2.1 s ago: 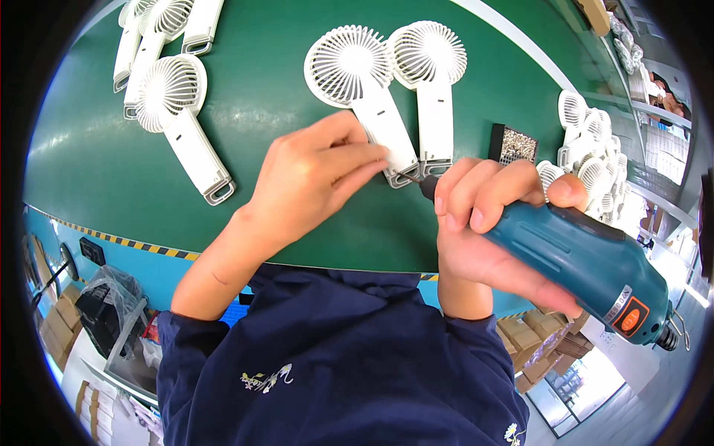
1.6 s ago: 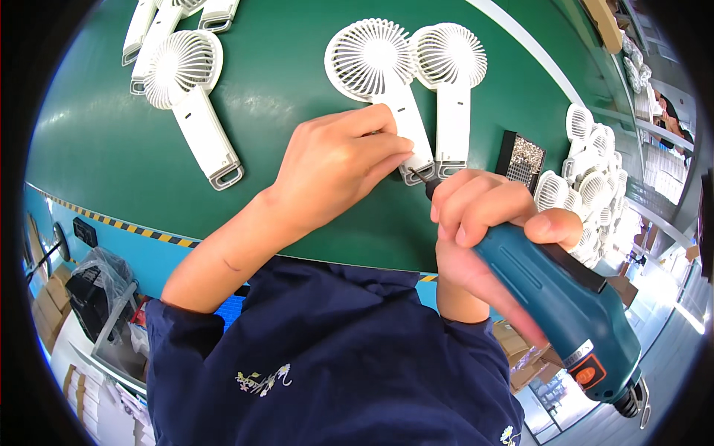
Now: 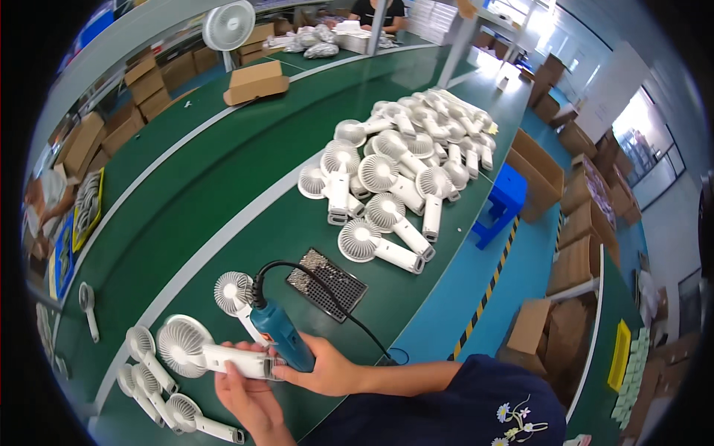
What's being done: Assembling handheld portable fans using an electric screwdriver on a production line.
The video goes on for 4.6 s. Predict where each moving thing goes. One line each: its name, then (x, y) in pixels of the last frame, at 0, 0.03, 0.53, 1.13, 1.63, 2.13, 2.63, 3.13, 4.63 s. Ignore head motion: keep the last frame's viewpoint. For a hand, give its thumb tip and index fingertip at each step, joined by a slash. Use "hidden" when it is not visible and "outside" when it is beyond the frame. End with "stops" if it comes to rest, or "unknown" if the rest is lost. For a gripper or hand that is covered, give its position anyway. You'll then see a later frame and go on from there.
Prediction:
teal electric screwdriver: (283, 337) (289, 337) (332, 332) (383, 324) (502, 237) (530, 182) (516, 180) (505, 256) (352, 384)
white handheld fan: (218, 356) (210, 353) (247, 329) (311, 285) (473, 179) (511, 155) (501, 144) (512, 136) hidden
white handheld fan: (243, 309) (243, 309) (243, 309) (243, 309) (243, 309) (242, 319) (228, 314) (241, 322) (282, 406)
left hand: (222, 359)/(225, 340) (215, 358)/(219, 339) (252, 343)/(247, 324) (305, 312)/(302, 297) (319, 321)/(305, 295) (266, 331)/(221, 326) (247, 324)/(219, 317) (237, 328)/(256, 320) (277, 395)/(290, 391)
right hand: (280, 371)/(267, 336) (284, 371)/(271, 338) (317, 369)/(314, 356) (356, 345)/(354, 334) (485, 237)/(482, 240) (521, 171)/(519, 174) (513, 164)/(512, 171) (480, 256)/(477, 249) (345, 419)/(333, 386)

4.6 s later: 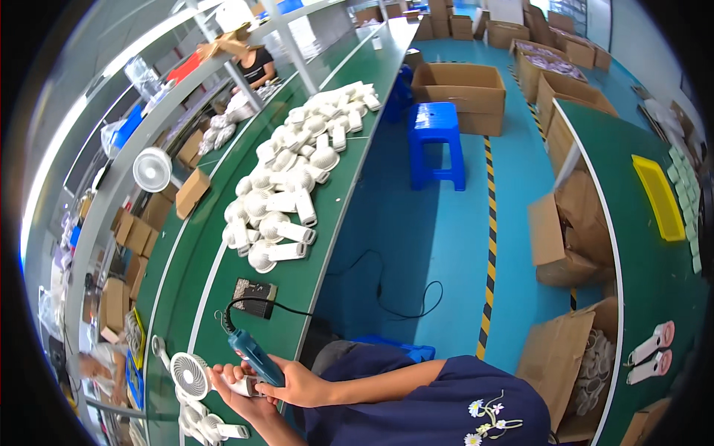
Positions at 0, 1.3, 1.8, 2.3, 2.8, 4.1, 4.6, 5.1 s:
teal electric screwdriver: (258, 360) (278, 336) (331, 146) (338, 132) (351, 134) (214, 291) (189, 323) (190, 349)
white handheld fan: (214, 381) (229, 346) (298, 138) (317, 143) hidden hidden hidden hidden
white handheld fan: (163, 353) (163, 353) (163, 353) (163, 353) (163, 353) (205, 371) (217, 356) (217, 356)
left hand: (207, 372)/(216, 370) (242, 347)/(263, 332) (262, 344)/(259, 325) (260, 339)/(261, 331) (252, 345)/(251, 339) (207, 377)/(205, 376) (233, 389)/(225, 386) (236, 398)/(225, 394)
right hand: (257, 388)/(247, 365) (278, 345)/(280, 358) (316, 154)/(328, 158) (324, 139)/(336, 141) (342, 120)/(346, 127) (214, 262)/(197, 285) (189, 304)/(174, 319) (192, 332)/(184, 353)

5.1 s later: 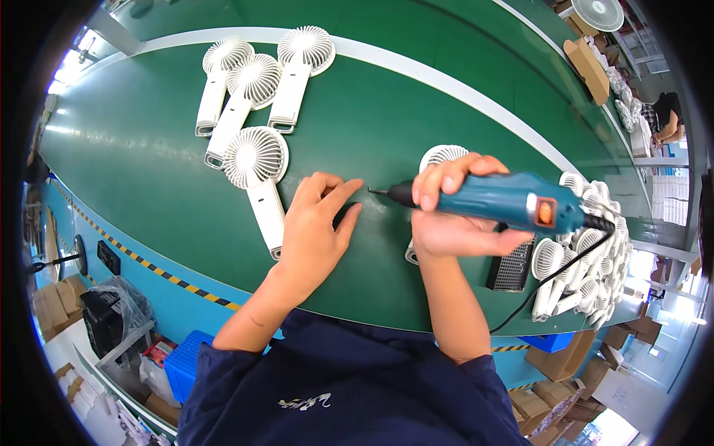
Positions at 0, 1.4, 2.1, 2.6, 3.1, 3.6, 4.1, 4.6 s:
teal electric screwdriver: (496, 201) (561, 285) (564, 277) (557, 297) (557, 311) (570, 290) (579, 296) (566, 303)
white handheld fan: (440, 167) (440, 167) (440, 167) (442, 198) (445, 200) (443, 193) (447, 189) (446, 195)
left hand: (355, 208)/(358, 183) (427, 244)/(432, 233) (429, 245)/(434, 235) (437, 259)/(442, 240) (435, 267)/(458, 224) (434, 260)/(453, 221) (433, 252)/(458, 208) (430, 253)/(457, 211)
right hand: (538, 251)/(484, 164) (576, 318)/(563, 260) (583, 317)/(561, 260) (578, 332)/(548, 273) (565, 338)/(540, 286) (585, 325)/(563, 273) (594, 336)/(580, 273) (584, 351)/(565, 272)

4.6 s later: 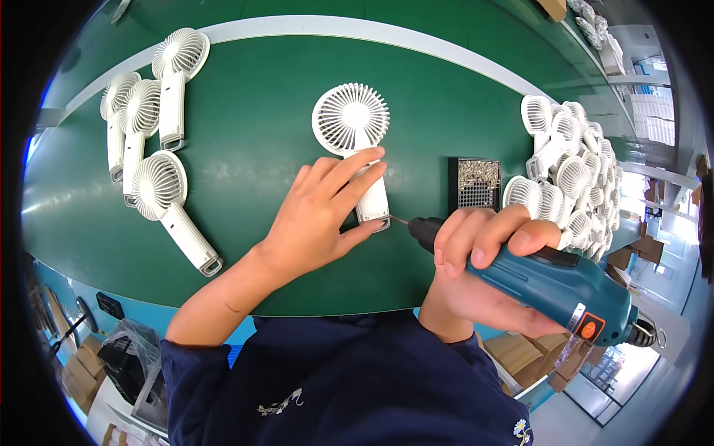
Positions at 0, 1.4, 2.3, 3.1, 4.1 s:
teal electric screwdriver: (535, 281) (581, 259) (581, 278) (557, 269) (512, 297)
left hand: (366, 224)/(382, 169) (360, 221)/(377, 165) (369, 227)/(378, 184) (383, 247)/(380, 239) (369, 225)/(383, 186)
right hand: (569, 340)/(525, 242) (598, 308)/(590, 231) (597, 316)/(590, 251) (603, 304)/(575, 244) (545, 358)/(483, 258)

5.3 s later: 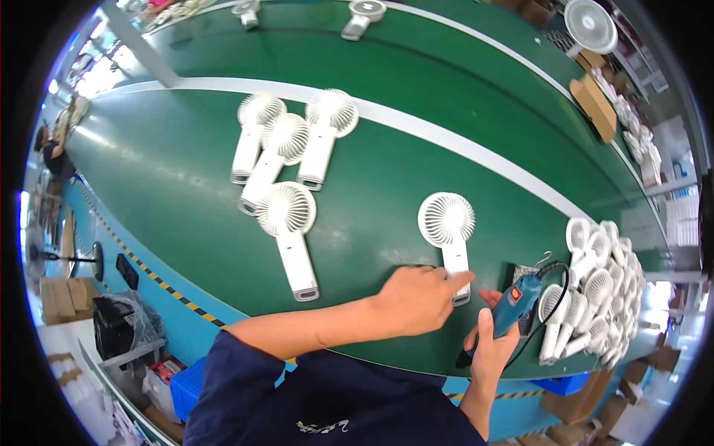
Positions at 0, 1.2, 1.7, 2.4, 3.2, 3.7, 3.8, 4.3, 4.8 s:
teal electric screwdriver: (508, 312) (489, 312) (489, 321) (486, 314) (544, 364) (613, 359) (616, 347) (611, 330) (596, 378)
white handheld fan: (452, 245) (457, 240) (451, 250) (454, 256) (544, 300) (645, 325) (642, 310) (629, 295) hidden
left hand: (447, 301)/(467, 272) (447, 267)/(452, 255) (448, 267)/(455, 260) (449, 277)/(458, 272) (499, 337)/(509, 304) (424, 274)/(428, 263) (422, 275)/(426, 266) (424, 278)/(427, 272) (481, 217)/(483, 200)
right hand: (487, 307)/(495, 293) (459, 308)/(470, 299) (457, 317)/(465, 308) (459, 317)/(476, 293) (534, 358)/(535, 345) (623, 347)/(622, 346) (625, 334)/(623, 333) (615, 315)/(612, 317) (618, 375)/(617, 364)

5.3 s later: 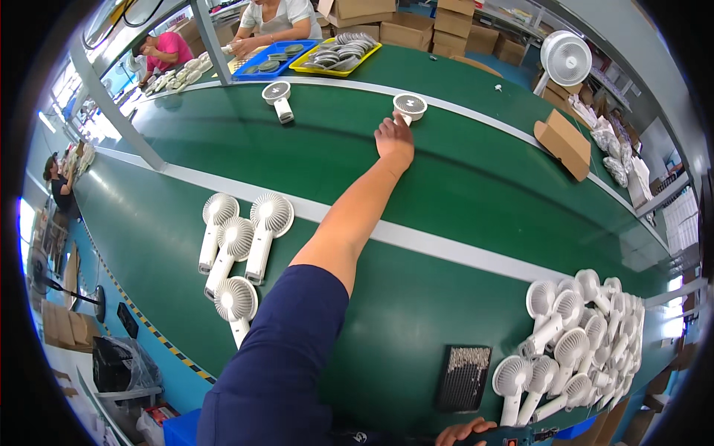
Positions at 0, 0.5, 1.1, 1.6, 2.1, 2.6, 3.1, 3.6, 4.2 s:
teal electric screwdriver: (491, 438) (486, 430) (478, 419) (539, 418) (573, 415) (547, 419) (540, 430) (517, 435) outside
white handheld fan: (406, 114) (312, 92) (316, 163) (358, 326) (366, 339) stops
white handheld fan: (280, 101) (282, 93) (324, 195) (398, 349) (411, 351) (407, 341) stops
left hand: (399, 130)/(392, 117) (307, 108)/(294, 105) (319, 149)/(331, 142) (377, 362)/(389, 346) (377, 408)/(400, 366) (393, 390)/(420, 364) (417, 412)/(437, 387) (419, 417)/(425, 408) (411, 406)/(432, 391)
right hand: (483, 444)/(478, 427) (480, 419)/(467, 402) (470, 420)/(475, 398) outside/(566, 393) outside/(601, 397) outside/(566, 393) outside/(562, 408) outside/(538, 413) outside/(513, 425)

